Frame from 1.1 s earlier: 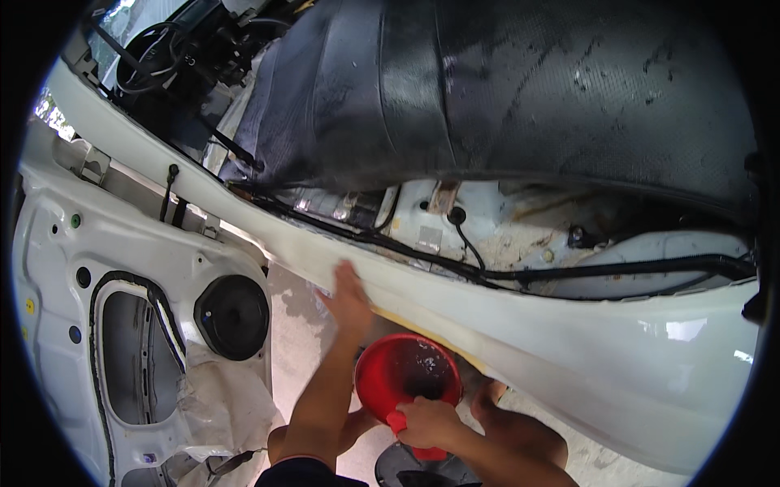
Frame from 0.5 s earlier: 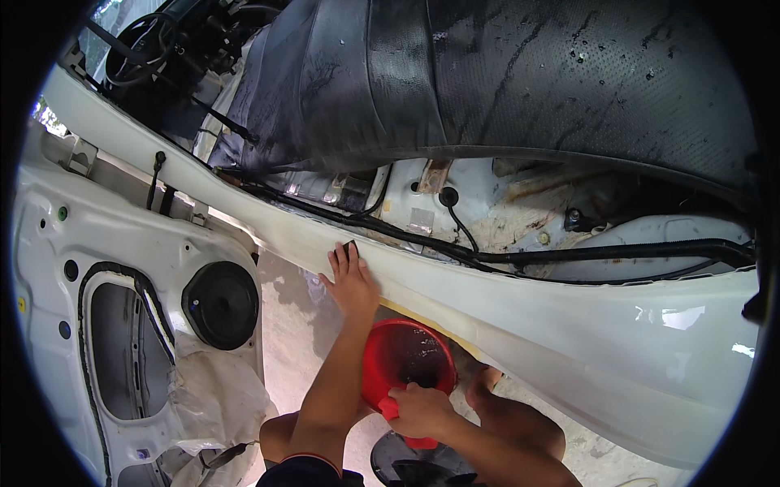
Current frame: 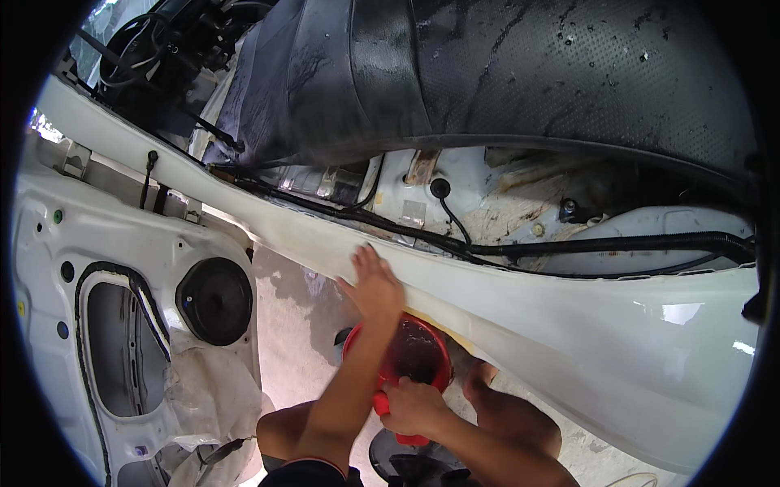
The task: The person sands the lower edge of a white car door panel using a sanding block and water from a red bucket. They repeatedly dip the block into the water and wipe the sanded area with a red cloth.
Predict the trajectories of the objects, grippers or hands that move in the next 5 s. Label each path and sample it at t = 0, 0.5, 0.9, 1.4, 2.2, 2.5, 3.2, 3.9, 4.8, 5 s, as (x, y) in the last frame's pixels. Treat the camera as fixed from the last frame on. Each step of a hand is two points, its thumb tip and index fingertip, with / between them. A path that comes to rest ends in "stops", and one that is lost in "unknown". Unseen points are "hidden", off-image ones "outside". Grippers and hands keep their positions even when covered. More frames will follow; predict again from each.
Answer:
black sanding block: (354, 251) (366, 256) (362, 255) (346, 301) (356, 360) (358, 346) (365, 377) (368, 362) (421, 366) (413, 346)
red cloth: (384, 405) (387, 405) (388, 404) (393, 392) (384, 389) (380, 383) (397, 395) (397, 396) (409, 417) (401, 413)
left hand: (387, 267)/(372, 248) (380, 270)/(364, 247) (363, 269)/(357, 245) (330, 310)/(327, 296) (345, 359)/(345, 346) (334, 363)/(349, 339) (362, 358)/(364, 346) (366, 377)/(357, 349) (406, 362)/(402, 338) (369, 323)/(349, 306)
right hand: (390, 416)/(390, 394) (388, 418)/(392, 394) (392, 413)/(395, 392) (393, 402)/(390, 372) (379, 396)/(369, 353) (381, 392)/(365, 362) (401, 407)/(383, 376) (397, 404)/(380, 373) (415, 428)/(401, 398) (408, 424)/(393, 396)

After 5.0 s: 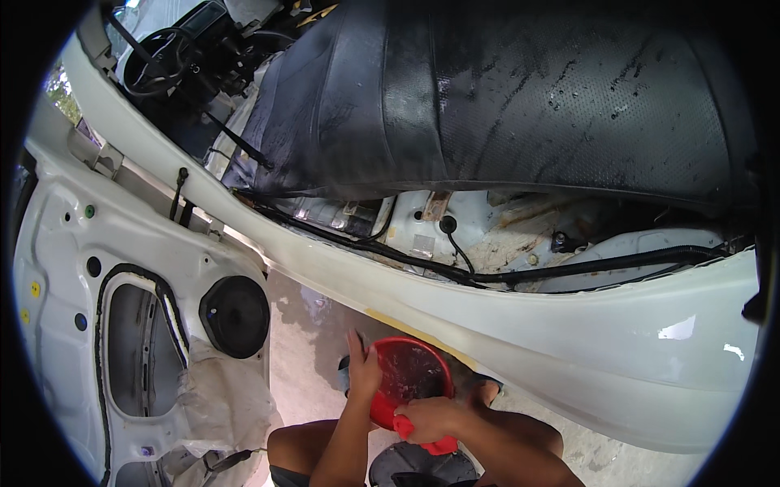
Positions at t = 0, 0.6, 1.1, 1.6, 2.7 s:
black sanding block: (416, 371) (390, 287) (391, 291) (391, 291) (363, 281)
red cloth: (407, 429) (408, 423) (407, 423) (406, 427) (422, 325)
left hand: (376, 347)/(357, 331) (403, 298)/(382, 278) (402, 286)/(377, 274) (403, 286)/(375, 274) (384, 287)/(359, 268)
right hand: (414, 438)/(399, 413) (412, 433)/(404, 407) (414, 432)/(411, 412) (410, 438)/(404, 409) (427, 360)/(420, 335)

